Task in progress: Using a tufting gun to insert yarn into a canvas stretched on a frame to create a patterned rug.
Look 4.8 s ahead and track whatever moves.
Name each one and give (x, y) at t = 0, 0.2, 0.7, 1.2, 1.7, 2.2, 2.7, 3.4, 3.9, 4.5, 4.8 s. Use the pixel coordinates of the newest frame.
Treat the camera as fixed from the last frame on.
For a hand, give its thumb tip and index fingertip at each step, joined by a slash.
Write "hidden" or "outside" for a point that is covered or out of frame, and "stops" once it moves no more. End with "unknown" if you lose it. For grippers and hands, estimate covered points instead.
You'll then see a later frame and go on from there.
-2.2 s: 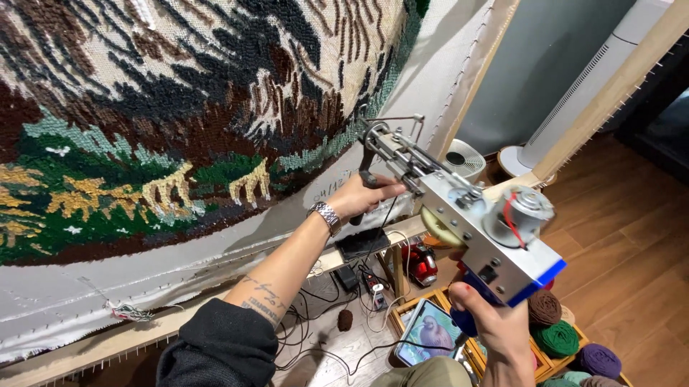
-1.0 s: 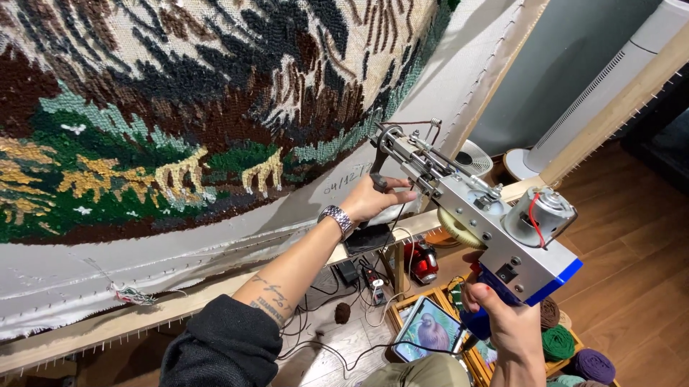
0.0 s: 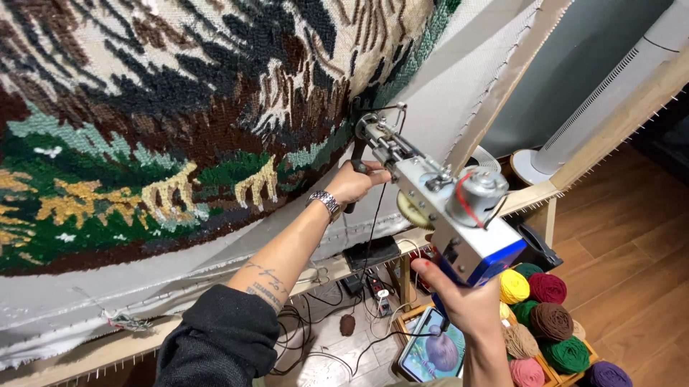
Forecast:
silver and blue tufting gun: (447, 209) (438, 213) (455, 205) (463, 198) (493, 219) (529, 244) (518, 243) (465, 206) (456, 204) (464, 198) (488, 211)
left hand: (390, 174)/(386, 169) (387, 173)/(381, 167) (396, 170)/(390, 163) (400, 167)/(390, 163) (417, 191)/(414, 188) (438, 205)/(434, 203) (431, 211)/(427, 212) (406, 183)/(405, 181) (401, 171)/(397, 171) (404, 169)/(396, 164) (417, 187)/(412, 183)
right hand: (420, 264)/(440, 246) (412, 262)/(435, 237) (430, 249)/(444, 241) (442, 245)/(454, 245) (487, 279)/(493, 263) (528, 311)/(531, 275) (511, 311)/(522, 272) (443, 260)/(458, 250) (430, 246)/(446, 244) (442, 241)/(453, 242) (475, 268)/(481, 252)

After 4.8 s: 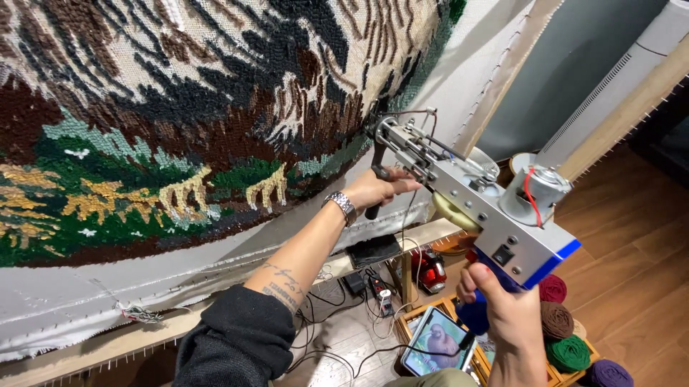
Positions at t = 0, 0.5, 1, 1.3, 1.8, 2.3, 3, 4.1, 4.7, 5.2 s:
silver and blue tufting gun: (487, 211) (527, 237) (508, 230) (495, 224) (464, 206) (448, 205) (452, 198) (463, 210) (517, 247) (502, 232)
left hand: (418, 187)/(414, 183) (445, 201)/(442, 196) (432, 207)/(428, 204) (422, 206)/(417, 204) (411, 187)/(405, 186) (394, 177)/(390, 174) (401, 170)/(396, 169) (412, 181)/(397, 183) (440, 198)/(423, 204) (434, 203)/(429, 203)
right hand: (473, 263)/(479, 249) (521, 300)/(515, 271) (502, 293)/(506, 269) (487, 282)/(497, 256) (442, 255)/(451, 252) (421, 248)/(430, 258) (431, 237)/(439, 249) (441, 257)/(451, 255) (500, 304)/(507, 282) (487, 289)/(494, 276)

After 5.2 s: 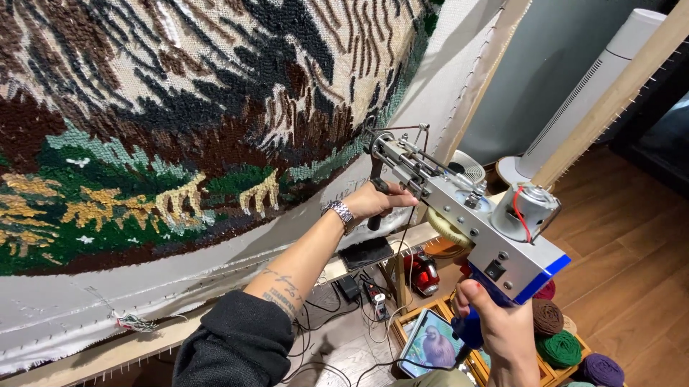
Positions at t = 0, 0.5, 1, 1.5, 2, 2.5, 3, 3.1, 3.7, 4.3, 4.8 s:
silver and blue tufting gun: (479, 226) (462, 212) (421, 204) (438, 198) (438, 193) (444, 189) (451, 187) (455, 191) (502, 223) (472, 214) (441, 201)
left hand: (416, 202)/(413, 203) (408, 192)/(402, 192) (387, 179)/(385, 176) (392, 175)/(385, 172) (390, 170)/(385, 168) (395, 164)/(392, 164) (397, 165)/(391, 164) (401, 169)/(394, 168) (433, 192)/(430, 193) (414, 199)/(411, 195) (395, 178)/(392, 178)
right hand: (465, 278)/(472, 266) (445, 257)/(453, 251) (414, 259)/(439, 221) (425, 242)/(442, 223) (420, 229)/(432, 234) (428, 224)/(438, 230) (436, 223)/(446, 232) (443, 229)/(449, 237) (496, 277)/(502, 250) (463, 261)/(470, 251) (428, 251)/(453, 220)

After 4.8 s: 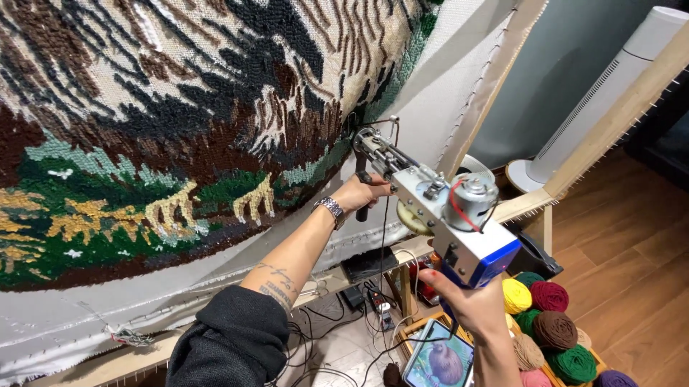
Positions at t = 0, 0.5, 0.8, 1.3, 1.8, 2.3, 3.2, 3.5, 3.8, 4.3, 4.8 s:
silver and blue tufting gun: (442, 216) (464, 205) (443, 208) (459, 199) (459, 202) (501, 244) (507, 263) (510, 266) (513, 268) (516, 271) (519, 275)
left hand: (395, 190)/(392, 190) (400, 186)/(387, 178) (395, 183)/(384, 185) (395, 180)/(395, 178) (397, 182)/(394, 179) (422, 210)/(425, 218) (353, 133)/(355, 111) (359, 126)/(359, 122) (354, 121)/(355, 119) (363, 146)/(355, 133) (347, 132)/(348, 131)
right hand: (427, 274)/(455, 237) (450, 245)/(454, 241) (435, 264)/(456, 229) (445, 242)/(457, 236) (448, 245)/(453, 251) (506, 304)/(496, 273) (510, 326)/(503, 293) (516, 337)/(505, 294) (520, 341)/(510, 298) (527, 347)/(515, 297) (531, 349)/(517, 299)

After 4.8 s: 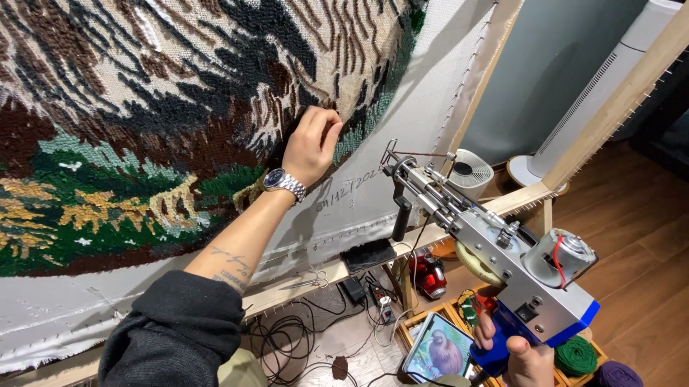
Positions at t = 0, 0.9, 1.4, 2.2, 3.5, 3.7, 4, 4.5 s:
silver and blue tufting gun: (505, 261) (464, 231) (449, 218) (433, 203) (422, 199) (423, 200) (424, 198) (422, 209)
left hand: (339, 124)/(340, 123) (335, 150)/(334, 141) (331, 151)/(336, 140) (364, 182)/(357, 191) (342, 163)/(325, 183) stops
right hand: (513, 331)/(503, 285) (458, 289)/(462, 259) (438, 269)/(453, 251) (413, 246)/(444, 237) (409, 242)/(432, 221) (410, 245)/(433, 221) (411, 243)/(436, 219) (405, 247)/(408, 258)

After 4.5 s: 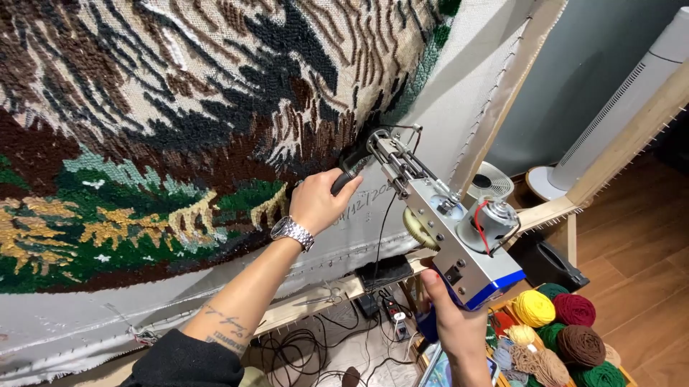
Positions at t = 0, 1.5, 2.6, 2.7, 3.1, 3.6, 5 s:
silver and blue tufting gun: (446, 230) (542, 274) (535, 280) (533, 281) (518, 297) (508, 302) (475, 248)
left hand: (360, 179)/(343, 197) (438, 222)/(444, 219) (374, 220)/(369, 221) (372, 223)/(364, 221) (404, 245)/(403, 222) (415, 261)/(423, 263) (401, 224)/(393, 224)
right hand: (428, 271)/(431, 282) (557, 367)/(518, 297) (549, 374)/(529, 308) (545, 375)/(529, 306) outside/(515, 327) outside/(513, 332) (483, 322)/(474, 282)

